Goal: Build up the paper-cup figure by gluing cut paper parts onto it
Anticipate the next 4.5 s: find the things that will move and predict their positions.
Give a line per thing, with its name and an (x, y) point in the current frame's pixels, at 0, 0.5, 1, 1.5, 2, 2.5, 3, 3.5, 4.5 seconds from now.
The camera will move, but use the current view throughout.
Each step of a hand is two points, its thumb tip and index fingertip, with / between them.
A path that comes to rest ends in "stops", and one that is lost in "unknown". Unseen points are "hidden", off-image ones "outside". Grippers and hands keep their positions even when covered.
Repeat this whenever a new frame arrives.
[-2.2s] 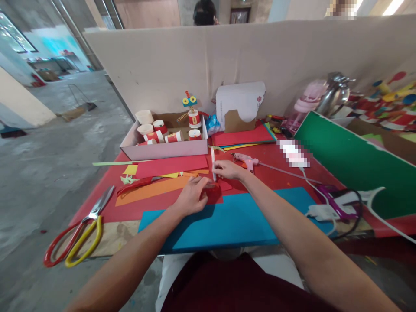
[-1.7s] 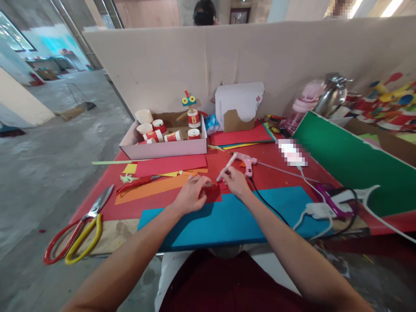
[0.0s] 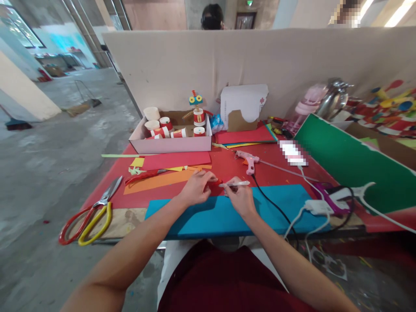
white pen: (235, 184) (252, 166) (232, 164) (227, 163) (222, 163) stops
red bottle cap: (213, 182) (216, 180) (201, 183) (187, 185) stops
small red paper piece: (216, 189) (216, 189) (216, 189) (216, 189) (227, 182) (223, 174) (219, 165) (214, 154) (237, 144)
scissors with red and yellow handles: (97, 209) (97, 209) (97, 209) (97, 209) (97, 209) (97, 209) (97, 209) (97, 209) (160, 146)
left hand: (206, 190)/(215, 182) (213, 184)/(219, 180) (194, 185)/(199, 184) (218, 184)/(219, 181) (223, 189)/(224, 182) (212, 177)/(214, 177) (215, 180)/(216, 180) (198, 157)/(202, 155) (189, 152)/(185, 145)
right hand: (224, 183)/(226, 188) (241, 164)/(238, 162) (230, 162)/(224, 159) unknown

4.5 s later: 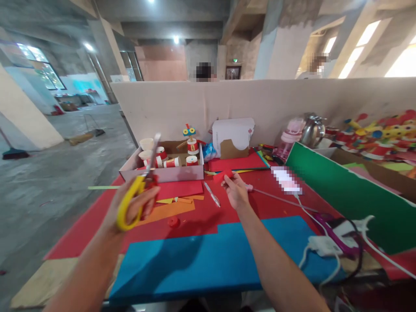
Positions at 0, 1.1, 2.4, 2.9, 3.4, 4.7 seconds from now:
scissors with red and yellow handles: (142, 182) (203, 194) stops
left hand: (175, 185)/(172, 178) (201, 200)/(203, 189) (200, 202)/(203, 193) (200, 201)/(203, 192) stops

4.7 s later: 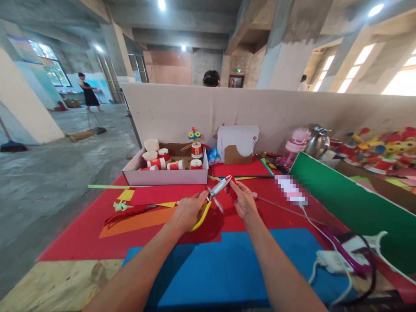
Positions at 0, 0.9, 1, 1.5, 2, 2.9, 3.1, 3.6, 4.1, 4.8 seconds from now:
right hand: (229, 181)/(229, 180) (230, 182)/(229, 181) (230, 182)/(230, 180) (233, 182)/(235, 177) (235, 179)/(239, 181) (231, 181)/(233, 181) stops

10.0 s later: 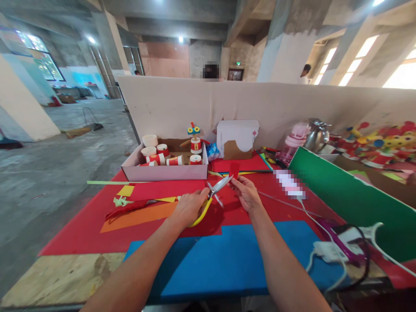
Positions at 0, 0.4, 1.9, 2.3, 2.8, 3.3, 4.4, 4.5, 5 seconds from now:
small red paper piece: (235, 170) (233, 170) (229, 172) (229, 172) (229, 173) (227, 175) (226, 178) stops

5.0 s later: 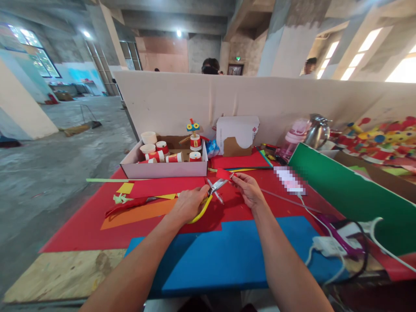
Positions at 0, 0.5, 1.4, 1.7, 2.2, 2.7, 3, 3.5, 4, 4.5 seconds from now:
small red paper piece: (225, 176) (225, 177) (225, 179) (225, 180) (225, 181) (226, 183) (226, 184) (227, 184) (229, 186) (230, 186)

